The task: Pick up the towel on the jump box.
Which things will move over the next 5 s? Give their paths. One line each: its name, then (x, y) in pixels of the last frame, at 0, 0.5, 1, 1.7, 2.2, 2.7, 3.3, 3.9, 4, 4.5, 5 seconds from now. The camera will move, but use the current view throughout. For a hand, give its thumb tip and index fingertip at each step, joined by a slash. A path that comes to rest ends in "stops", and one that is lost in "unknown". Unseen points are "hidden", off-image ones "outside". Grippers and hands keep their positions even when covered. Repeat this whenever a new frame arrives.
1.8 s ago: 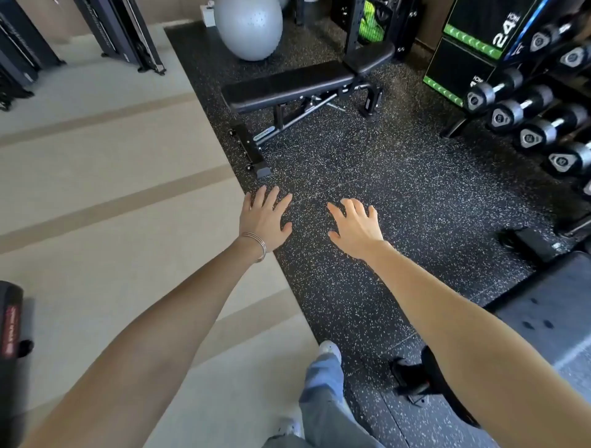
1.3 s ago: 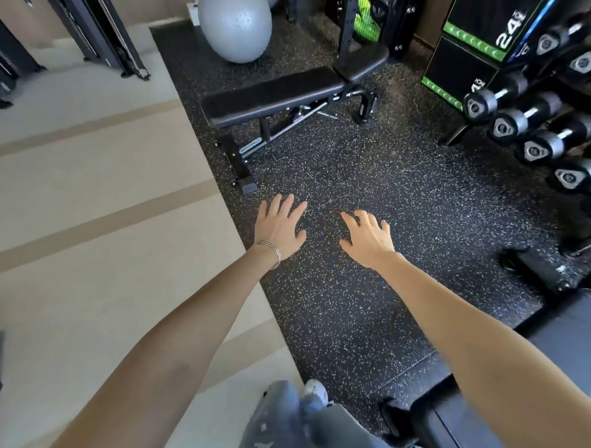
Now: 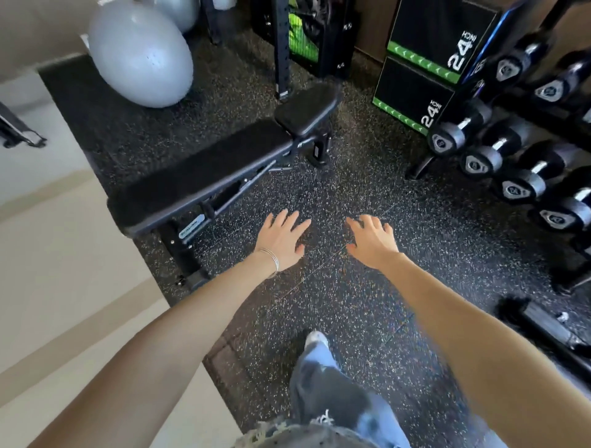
left hand: (305, 242)/(308, 215) (322, 157)/(327, 137) (334, 93)/(340, 78) (376, 57)/(380, 46) (399, 37)/(404, 28) (418, 13)/(424, 6) (442, 3)/outside outside outside outside outside
right hand: (347, 241)/(349, 213) (358, 160)/(362, 139) (359, 100)/(365, 85) (398, 63)/(402, 51) (417, 43)/(422, 34) (435, 20)/(441, 13) (460, 7)/(465, 1) outside outside outside outside

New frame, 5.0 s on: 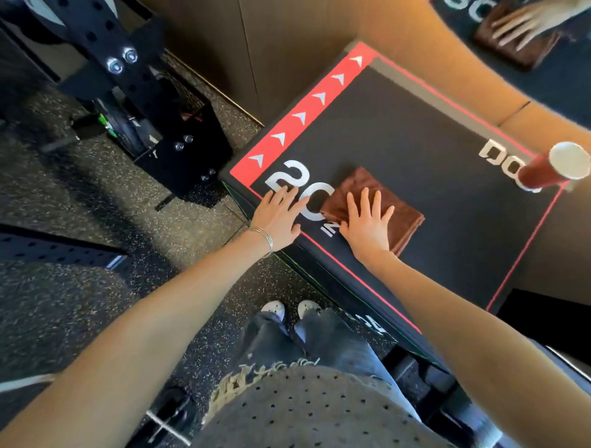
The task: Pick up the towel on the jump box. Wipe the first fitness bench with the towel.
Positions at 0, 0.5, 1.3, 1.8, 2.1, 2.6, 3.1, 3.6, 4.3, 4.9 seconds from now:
brown towel: (371, 212) (287, 235) outside outside outside outside outside outside outside outside
left hand: (298, 223)/(304, 194) (235, 273)/(227, 241) outside outside outside outside outside outside outside outside
right hand: (343, 221)/(352, 193) (279, 251)/(261, 232) outside outside outside outside outside outside outside outside

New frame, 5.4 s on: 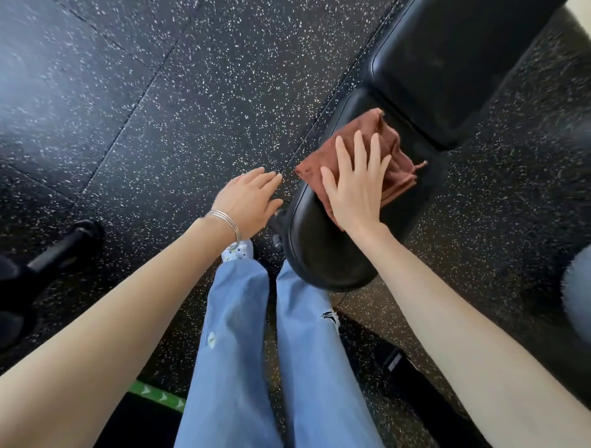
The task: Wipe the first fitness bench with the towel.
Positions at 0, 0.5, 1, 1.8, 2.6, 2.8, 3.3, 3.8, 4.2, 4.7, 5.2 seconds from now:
brown towel: (357, 167) (360, 164) (358, 188) (341, 218) (334, 261) (339, 234) (360, 254) (422, 177) (418, 186) (431, 166) (392, 123)
left hand: (280, 197)/(280, 170) (276, 191)/(276, 163) (274, 208)/(275, 180) (269, 218)/(270, 187) (264, 220)/(294, 189) (273, 207)/(299, 176) (328, 215)/(318, 158) (360, 202)/(347, 143) (380, 143)/(361, 97) (371, 140)/(359, 97) (338, 179)/(324, 132)
right hand: (326, 167)/(343, 140) (334, 155)/(344, 139) (343, 182)/(340, 164) (313, 204)/(327, 195) (303, 253)/(319, 245) (313, 213)/(325, 207) (350, 235)/(362, 236) (414, 154)/(423, 152) (409, 163)/(416, 163) (424, 144)/(430, 144) (383, 97)/(393, 91)

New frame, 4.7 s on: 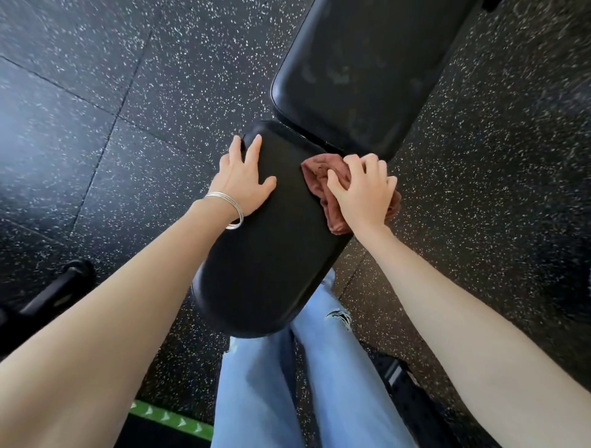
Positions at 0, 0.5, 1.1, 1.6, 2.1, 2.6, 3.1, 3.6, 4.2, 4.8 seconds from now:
brown towel: (349, 191) (300, 151) (294, 237) (280, 300) (297, 207) (376, 109) (327, 89) (373, 125) (353, 22) (389, 113)
left hand: (273, 176)/(255, 132) (240, 221)/(221, 175) (231, 289)/(204, 250) (235, 280)/(207, 243) (248, 228)/(221, 194) (293, 148)/(253, 123) (301, 138)/(258, 116) (301, 138)/(258, 117) (304, 136)/(271, 86) (315, 105)/(280, 65)
right hand: (334, 171)/(347, 167) (280, 128)/(296, 118) (266, 227)/(282, 214) (244, 289)/(261, 279) (270, 193)/(285, 185) (347, 117)/(359, 102) (295, 110)/(300, 89) (340, 131)/(350, 119) (320, 11)/outside (366, 120)/(372, 106)

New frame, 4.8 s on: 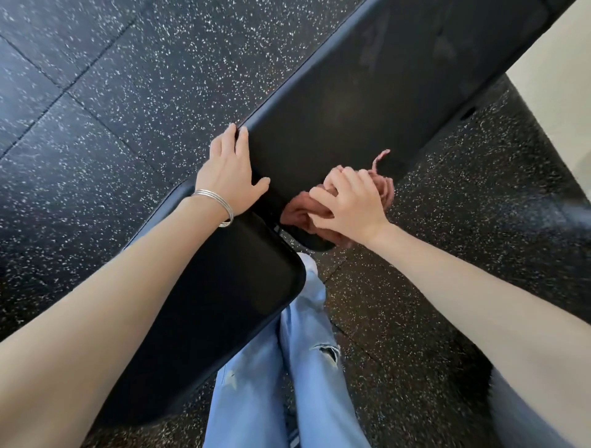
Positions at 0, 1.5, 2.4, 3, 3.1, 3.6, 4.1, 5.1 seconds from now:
brown towel: (338, 207) (390, 38) (398, 38) (439, 14) (438, 13) (432, 29) (445, 31) (431, 127)
left hand: (267, 175)/(239, 124) (298, 132)/(259, 102) (330, 90)/(297, 63) (362, 64)/(324, 34) (361, 62)/(325, 32) (360, 68)/(325, 34) (353, 72)/(325, 33) (380, 47)/(353, 4)
right hand: (314, 206)/(323, 194) (381, 6)/outside (373, 36)/(381, 24) (401, 27)/outside (407, 18)/outside (409, 15)/(419, 5) (427, 13)/(437, 2) (419, 120)/(432, 103)

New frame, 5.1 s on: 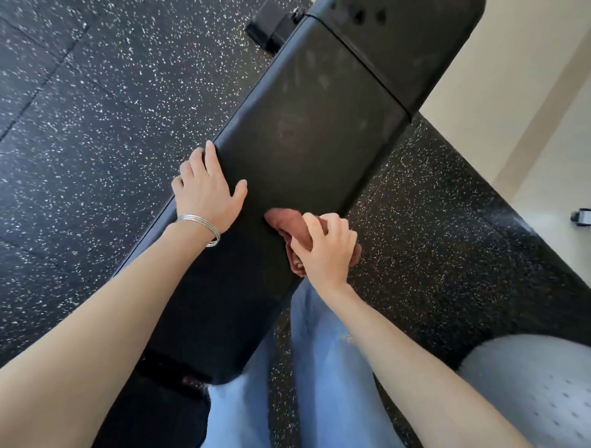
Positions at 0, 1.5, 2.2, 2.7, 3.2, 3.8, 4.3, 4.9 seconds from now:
brown towel: (311, 242) (265, 121) (370, 124) (327, 42) (376, 98) (380, 128) (350, 173) (382, 24)
left hand: (241, 180)/(205, 143) (233, 172)/(192, 151) (288, 101)/(247, 79) (293, 98)/(250, 74) (293, 103)/(249, 73) (306, 94)/(287, 46) (311, 83)/(288, 42) (310, 59)/(282, 32)
right hand: (298, 236)/(308, 218) (232, 119)/(233, 94) (350, 125)/(353, 106) (297, 15)/outside (357, 90)/(364, 77) (366, 113)/(374, 102) (333, 167)/(339, 159) (356, 9)/outside

